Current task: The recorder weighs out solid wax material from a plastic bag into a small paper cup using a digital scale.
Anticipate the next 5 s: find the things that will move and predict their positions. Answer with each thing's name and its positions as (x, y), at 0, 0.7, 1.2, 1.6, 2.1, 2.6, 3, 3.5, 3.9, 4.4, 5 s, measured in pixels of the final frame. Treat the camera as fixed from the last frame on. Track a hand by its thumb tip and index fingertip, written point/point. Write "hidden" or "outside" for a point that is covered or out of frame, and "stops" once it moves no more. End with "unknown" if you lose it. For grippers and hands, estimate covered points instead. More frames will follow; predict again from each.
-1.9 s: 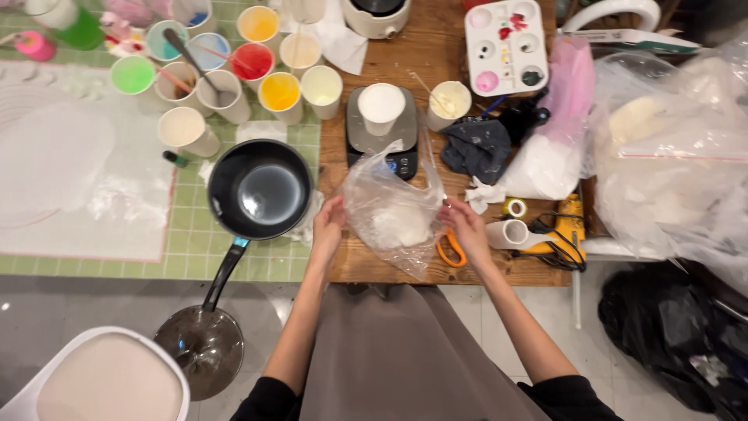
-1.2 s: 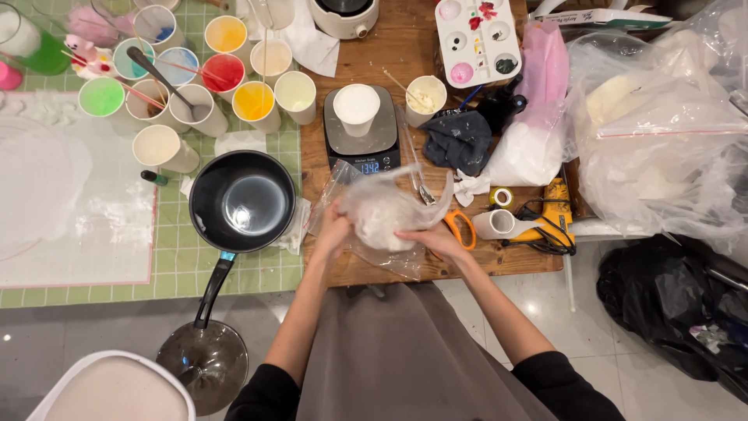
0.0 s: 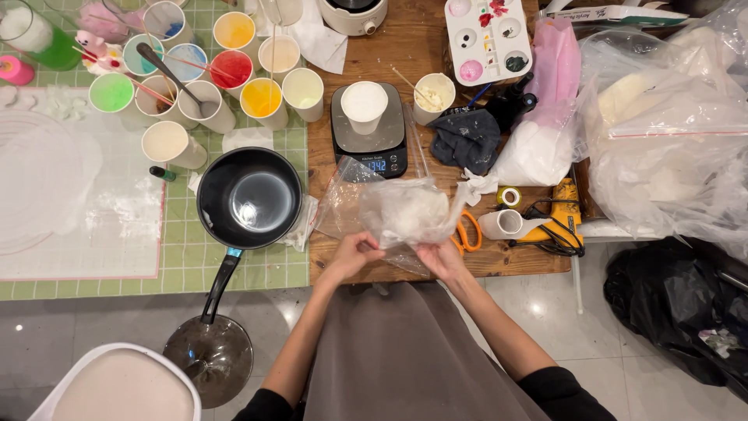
thin plastic bag of white wax: (407, 212) (404, 214) (408, 234) (399, 234) (404, 210) (404, 211) (396, 214) (395, 214) (401, 226) (401, 222) (374, 221)
left hand: (382, 252)/(374, 247) (380, 227)/(390, 207) (396, 207)/(392, 201) (362, 165)/(357, 164) (390, 233)/(392, 211) (396, 262)/(401, 257) (356, 232)/(359, 212) (349, 226)/(355, 235) (376, 217)/(381, 214) (363, 214)/(369, 205) (329, 199)/(315, 180)
right hand: (427, 227)/(421, 211) (427, 238)/(422, 208) (433, 245)/(414, 228) (430, 251)/(412, 236) (433, 235)/(405, 219) (427, 217)/(406, 207) (419, 217)/(400, 208) (433, 211)/(398, 205) (429, 211)/(399, 210) (432, 216)/(410, 210) (406, 227)/(398, 222)

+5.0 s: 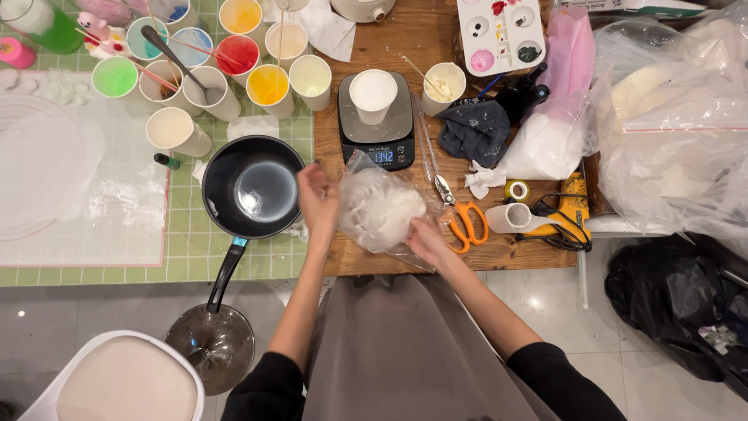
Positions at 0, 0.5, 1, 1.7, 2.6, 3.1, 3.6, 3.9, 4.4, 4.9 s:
small white wax piece: hidden hidden hidden hidden hidden (369, 187) (368, 93) hidden hidden hidden
left hand: (334, 187)/(320, 167) (368, 217)/(372, 220) (367, 182)/(364, 168) (360, 216)/(358, 212) (374, 223)/(367, 219) (358, 192)/(357, 191) (365, 94)/(356, 92) (360, 96)/(354, 88) (373, 207)/(377, 201) (379, 208)/(368, 199)
right hand: (411, 217)/(403, 212) (391, 241)/(384, 234) (395, 221)/(389, 203) (387, 236)/(377, 191) (388, 235)/(379, 189) (388, 229)/(382, 185) (385, 228)/(380, 183) (384, 226)/(380, 183) (380, 228)/(381, 180) (383, 235)/(378, 187)

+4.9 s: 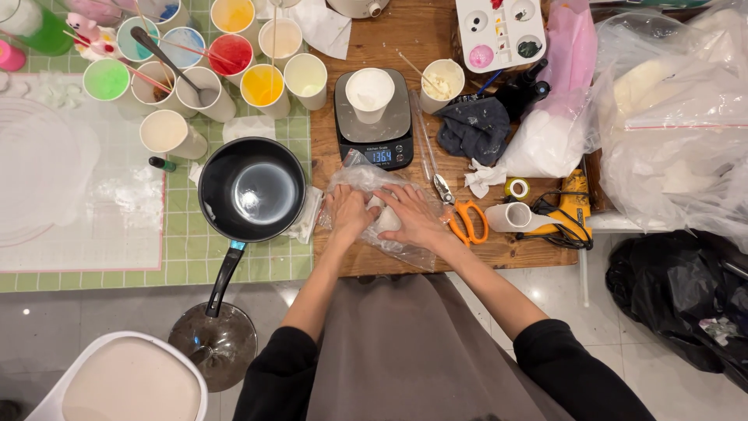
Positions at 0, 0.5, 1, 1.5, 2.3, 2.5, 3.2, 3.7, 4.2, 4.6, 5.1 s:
large white wax chunk: (374, 203) (374, 199) (380, 183) (383, 177) (367, 89) stops
crumpled white tissue: (483, 178) (483, 178) (483, 178) (483, 178) (483, 178) (479, 175) (478, 181) (478, 181) (478, 181) (478, 181) (505, 180)
left hand: (378, 211)/(367, 202) (366, 205)/(358, 201) (369, 193)/(374, 193) (372, 186)/(375, 189) (371, 95)/(357, 91) (375, 102)/(361, 84) (375, 209)/(378, 204) (381, 208)/(380, 205) (370, 204)/(370, 202) (395, 184)/(398, 184) (492, 183)/(492, 176)
right hand: (381, 240)/(375, 191) (378, 231)/(377, 186) (384, 212)/(385, 208) (389, 207)/(388, 204) (482, 177)/(486, 175) (479, 177)/(487, 161) (485, 170)/(482, 158) (394, 236)/(394, 198) (394, 243)/(401, 195) (416, 227)/(421, 197) (542, 187)/(547, 174)

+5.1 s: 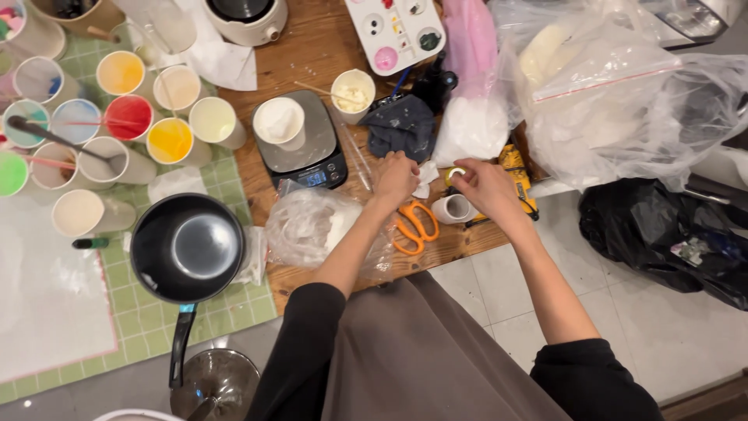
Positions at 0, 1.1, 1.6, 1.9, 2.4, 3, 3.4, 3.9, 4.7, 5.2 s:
crumpled white tissue: (425, 178) (423, 140) (386, 153) (371, 160) (390, 173) (359, 207) stops
left hand: (417, 182)/(415, 176) (423, 162)/(418, 148) (390, 168)/(384, 155) (366, 166)/(364, 165) (240, 214)/(231, 210) (204, 266)/(198, 256) (151, 297)/(148, 289) (16, 336)/(12, 321) outside outside
right hand: (454, 179)/(457, 165) (421, 140)/(416, 140) (393, 148)/(387, 158) (381, 156)/(368, 168) (398, 168)/(399, 158) (293, 208)/(288, 189) (278, 245)/(280, 236) (118, 289)/(114, 278) (40, 403)/(47, 392) (52, 400)/(56, 389)

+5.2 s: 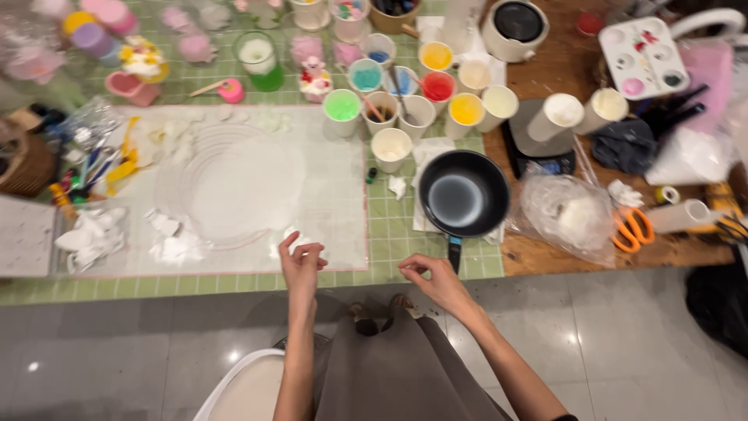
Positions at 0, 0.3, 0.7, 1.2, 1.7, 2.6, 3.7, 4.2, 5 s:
small black-handled scissors: hidden hidden hidden hidden hidden hidden (393, 234) (581, 324) (684, 276)
left hand: (316, 247)/(299, 234) (320, 244)/(302, 231) (318, 242)/(299, 232) (264, 231)/(241, 223) (11, 171)/outside (18, 143)/outside (393, 260)/(397, 221) (512, 259)/(517, 254) (567, 255)/(562, 262)
right hand: (403, 272)/(399, 267) (401, 267)/(396, 262) (404, 259)/(399, 253) (390, 238)/(384, 233) (327, 216)/(326, 210) (267, 216)/(274, 213) (386, 259)/(380, 248) (574, 332)/(568, 335) (673, 271)/(681, 272)

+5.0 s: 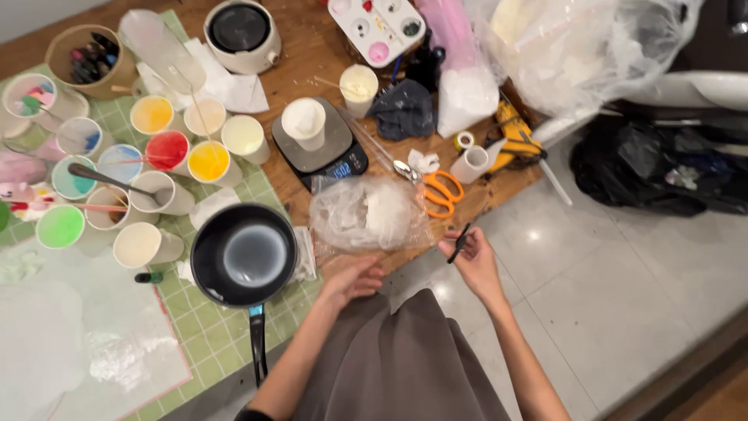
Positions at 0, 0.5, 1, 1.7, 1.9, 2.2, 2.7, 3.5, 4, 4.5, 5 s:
thin plastic bag of white wax: (365, 213) (356, 213) (355, 213) (357, 205) (355, 203) (365, 193) (358, 216) (366, 205) (365, 210) (365, 208) (366, 201)
small black-handled scissors: (458, 242) (392, 186) (388, 191) (401, 193) (398, 192) (402, 212) (419, 204) (420, 221) (419, 223) (413, 220) (411, 223)
left hand: (373, 259)/(378, 264) (370, 233)/(370, 239) (354, 240)/(355, 238) (354, 236)/(331, 246) (361, 222)/(342, 245) (368, 217)/(356, 223) (343, 238)/(341, 235) (341, 221)/(329, 210) (339, 229)/(329, 226) (339, 232)/(331, 227) (362, 226)/(355, 221)
right hand: (446, 244)/(457, 237) (383, 201)/(394, 177) (396, 199)/(392, 185) (405, 209)/(401, 187) (404, 209)/(399, 178) (407, 222)/(387, 201) (417, 216)/(408, 209) (418, 222)/(432, 233) (414, 216)/(429, 242) (410, 210)/(427, 240) (410, 217)/(426, 238)

